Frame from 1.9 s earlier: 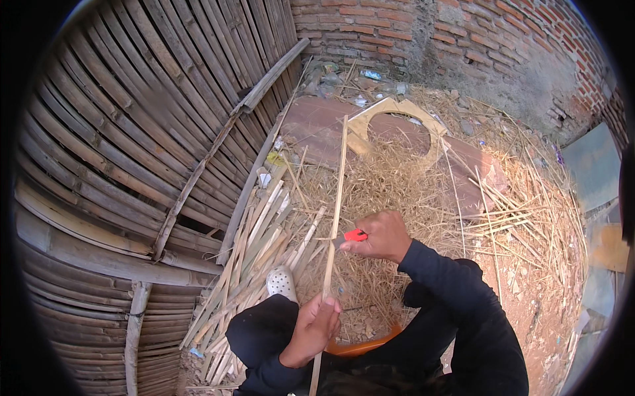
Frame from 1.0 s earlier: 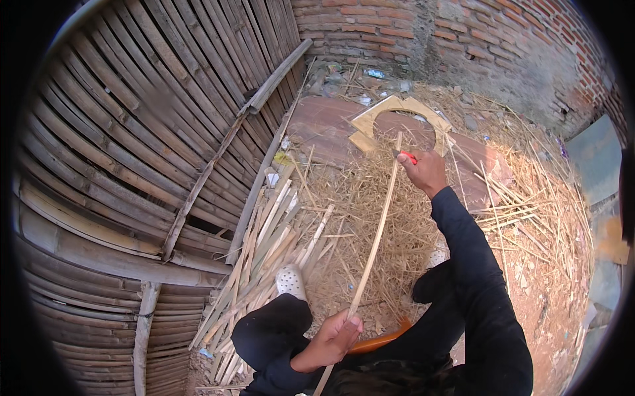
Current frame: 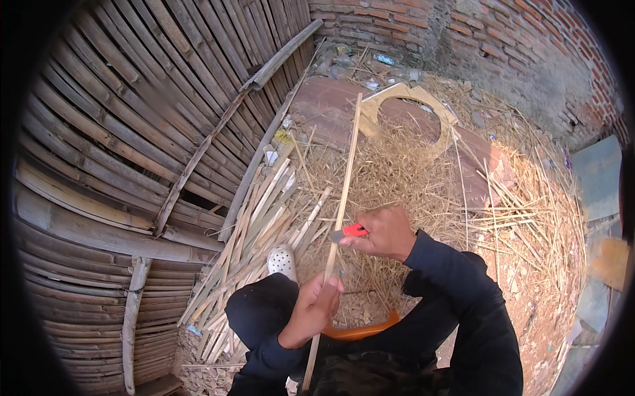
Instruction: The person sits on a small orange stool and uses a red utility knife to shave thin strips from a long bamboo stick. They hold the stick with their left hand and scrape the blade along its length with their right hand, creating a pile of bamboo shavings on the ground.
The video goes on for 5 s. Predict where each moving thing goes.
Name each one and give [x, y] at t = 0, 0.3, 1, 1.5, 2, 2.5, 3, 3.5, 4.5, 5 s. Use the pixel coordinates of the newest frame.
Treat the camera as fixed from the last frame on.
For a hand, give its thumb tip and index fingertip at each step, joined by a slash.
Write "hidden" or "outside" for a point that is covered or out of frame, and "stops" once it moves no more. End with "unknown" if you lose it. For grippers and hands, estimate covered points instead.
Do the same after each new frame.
long thin bamboo stick: [333, 248] [337, 251] [333, 251] [339, 247] [360, 260] [337, 250] [338, 245] [334, 251] [329, 247] [351, 254]
red utility knife: [355, 231] [361, 223] [363, 211] [362, 219] [427, 138] [366, 230] [364, 225] [357, 229] [356, 214] [389, 175]
left hand: [336, 278]/[342, 289] [339, 285]/[343, 295] [334, 290]/[338, 301] [333, 294]/[338, 305] [349, 304]/[350, 314] [332, 286]/[341, 297] [332, 284]/[337, 299] [334, 289]/[336, 303] [331, 288]/[333, 298] [341, 308]/[340, 318]
right hand: [342, 242]/[363, 227] [344, 240]/[368, 227] [344, 229]/[370, 220] [348, 223]/[373, 214] [419, 131]/[434, 145] [352, 238]/[380, 226] [346, 240]/[376, 227] [341, 243]/[369, 231] [341, 227]/[365, 212] [374, 175]/[396, 181]

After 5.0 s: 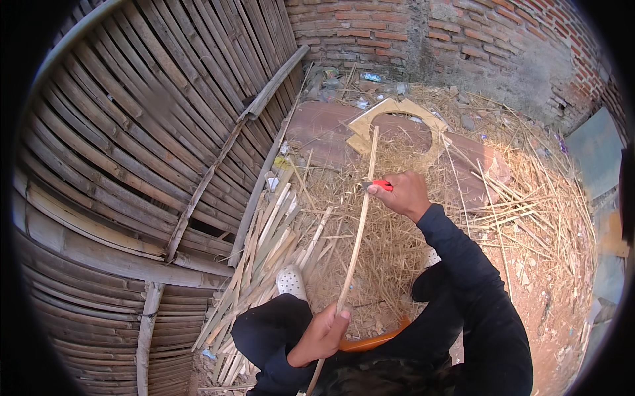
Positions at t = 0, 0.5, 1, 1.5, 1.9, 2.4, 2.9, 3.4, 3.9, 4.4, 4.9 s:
long thin bamboo stick: [353, 261] [349, 258] [350, 253] [353, 257] [369, 260] [342, 254] [234, 208] [338, 219] [349, 229] [352, 227] [387, 225]
red utility knife: [383, 185] [402, 166] [374, 212] [380, 206] [403, 159] [419, 139] [417, 155] [414, 178] stops
left hand: [349, 313]/[349, 323] [338, 311]/[346, 319] [341, 314]/[342, 322] [345, 320]/[340, 326] [355, 328]/[349, 333] [328, 322]/[337, 332] [259, 177]/[267, 165] [349, 211]/[358, 201] [433, 336]/[433, 320] [356, 272]/[338, 242] [395, 241]/[389, 224]
right hand: [368, 187]/[391, 190] [402, 169]/[417, 186] [361, 212]/[383, 209] [363, 217]/[389, 208] [388, 162]/[407, 166] [425, 141]/[434, 167] [395, 175]/[405, 192] [395, 166]/[387, 178] [390, 166]/[392, 177] [397, 166]/[394, 170] [390, 172]/[387, 178]

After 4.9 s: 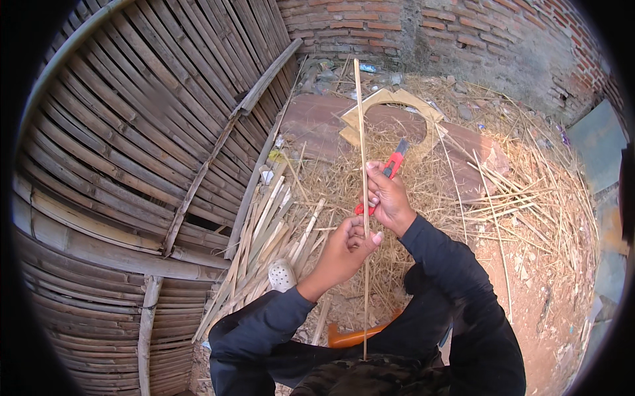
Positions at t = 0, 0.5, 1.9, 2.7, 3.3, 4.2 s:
long thin bamboo stick: [366, 218] [306, 204] [326, 250] [309, 236] [314, 238] [329, 237]
red utility knife: [391, 168] [362, 168] hidden [332, 217] [341, 201] [362, 171]
left hand: [373, 234]/[370, 217] [320, 185]/[323, 172] [318, 269]/[323, 256] [315, 237]/[323, 237] [321, 236]/[324, 220] [329, 254]/[331, 243]
right hand: [369, 165]/[367, 170] [363, 168]/[361, 187] [424, 121]/[435, 144] [318, 225]/[340, 213] [325, 216]/[355, 200] [342, 183]/[369, 184]

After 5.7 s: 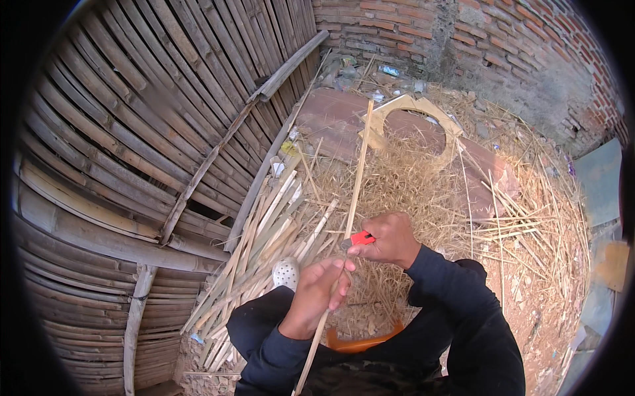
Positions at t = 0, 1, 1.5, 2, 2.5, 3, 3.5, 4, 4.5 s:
long thin bamboo stick: [345, 252] [352, 250] [366, 260] [356, 262] [368, 260] [341, 258] [339, 247] [342, 248] [344, 254]
red utility knife: [363, 239] [378, 216] [417, 158] [411, 167] [405, 176] [412, 161] [355, 250] [360, 240] [361, 243]
left hand: [339, 260]/[352, 268] [340, 263]/[344, 273] [349, 282]/[353, 296] [343, 283]/[351, 296] [350, 288]/[356, 302] [333, 279]/[344, 293] [333, 270]/[344, 283] [335, 272]/[344, 284] [338, 279]/[346, 291]
right hand: [349, 242]/[376, 232] [359, 228]/[386, 223] [400, 159]/[416, 170] [425, 161]/[435, 180] [399, 178]/[408, 179] [416, 167]/[426, 182] [343, 256]/[368, 241] [345, 259]/[372, 240] [349, 246]/[373, 236]

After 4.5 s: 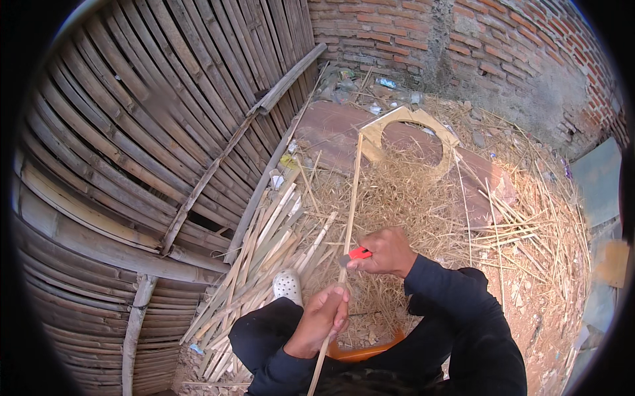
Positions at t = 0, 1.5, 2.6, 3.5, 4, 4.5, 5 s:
long thin bamboo stick: [344, 265] [382, 274] [341, 263] [349, 269] [391, 281] [352, 267] [379, 285]
red utility knife: [361, 254] hidden [358, 261] [382, 199] [440, 156] [373, 241] [425, 164]
left hand: [339, 289]/[347, 301] [356, 314]/[364, 325] [337, 290]/[346, 306] [349, 301]/[353, 316] [366, 322]/[366, 337] [343, 302]/[348, 318] [363, 330]/[359, 342]
right hand: [349, 257]/[373, 247] [442, 149]/[448, 174] [346, 267]/[372, 251] [368, 205]/[391, 202] [424, 151]/[435, 170] [361, 248]/[382, 237] [409, 162]/[423, 178]

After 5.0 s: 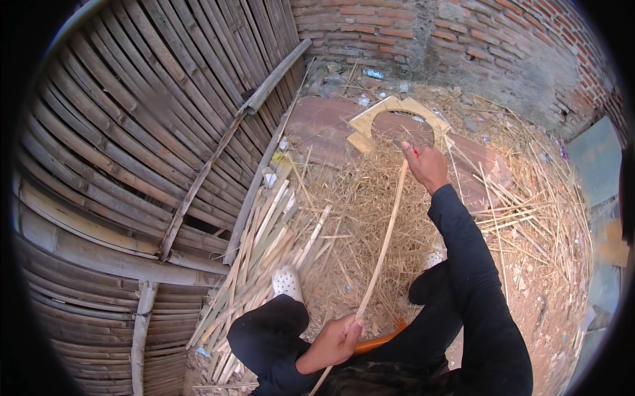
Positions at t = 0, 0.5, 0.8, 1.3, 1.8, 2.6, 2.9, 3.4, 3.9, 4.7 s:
long thin bamboo stick: [375, 276] [341, 261] [341, 261] [362, 271] [337, 262] [339, 265] [347, 268] [335, 267] [352, 278] [333, 274]
red utility knife: [416, 151] [375, 213] [362, 211] [390, 164] [362, 241] [357, 245] [364, 206] [354, 235] [371, 203] [351, 264]
left hand: [362, 322]/[359, 334] [337, 305]/[343, 319] [341, 307]/[346, 319] [356, 320]/[356, 330] [335, 301]/[340, 285] [343, 291]/[344, 272] [353, 295]/[354, 274] [344, 293]/[343, 274] [352, 310]/[355, 290] [337, 300]/[336, 280]
right hand: [399, 151]/[415, 165] [361, 218]/[384, 215] [350, 226]/[377, 217] [380, 164]/[398, 173] [348, 249]/[373, 239] [343, 257]/[370, 243] [353, 213]/[377, 212] [343, 246]/[366, 235] [357, 212]/[380, 218] [342, 270]/[367, 254]

